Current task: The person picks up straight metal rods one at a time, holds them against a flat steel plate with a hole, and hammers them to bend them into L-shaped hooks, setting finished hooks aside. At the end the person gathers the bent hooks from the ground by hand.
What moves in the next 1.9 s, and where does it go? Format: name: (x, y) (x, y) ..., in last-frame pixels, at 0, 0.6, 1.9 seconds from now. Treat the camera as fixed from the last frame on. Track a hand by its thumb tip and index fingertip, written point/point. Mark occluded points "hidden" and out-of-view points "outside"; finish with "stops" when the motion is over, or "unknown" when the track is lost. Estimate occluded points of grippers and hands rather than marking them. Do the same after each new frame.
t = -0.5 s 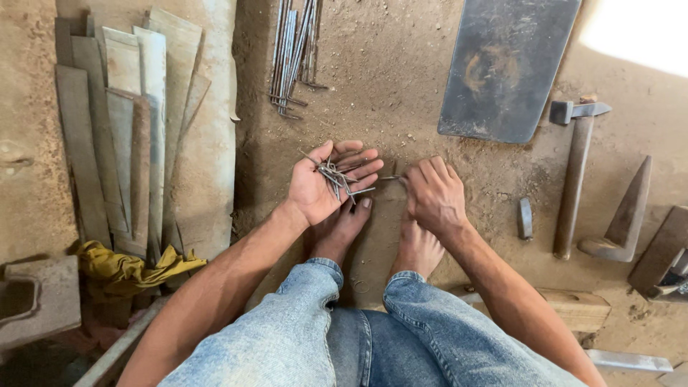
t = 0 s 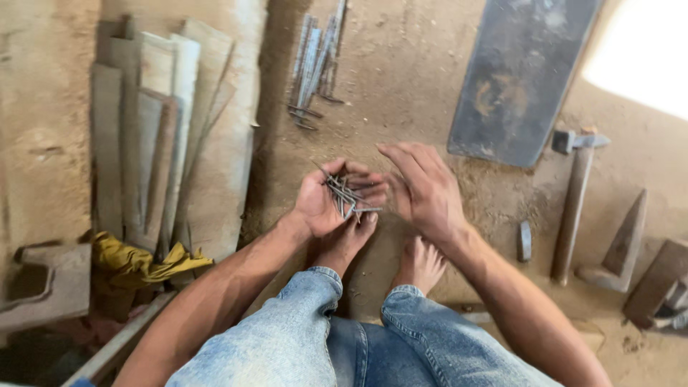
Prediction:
bunch of short bent metal hooks: (343, 195) (320, 197) (507, 194)
bundle of long L-shaped metal rods: (315, 65) (339, 75) (609, 268)
single small metal hook: (367, 210) (344, 211) hidden
left hand: (338, 160)/(364, 168) (309, 166)/(325, 177) (506, 93)/(540, 154)
right hand: (387, 177)/(381, 144) (351, 64)/(354, 60) (559, 243)/(554, 272)

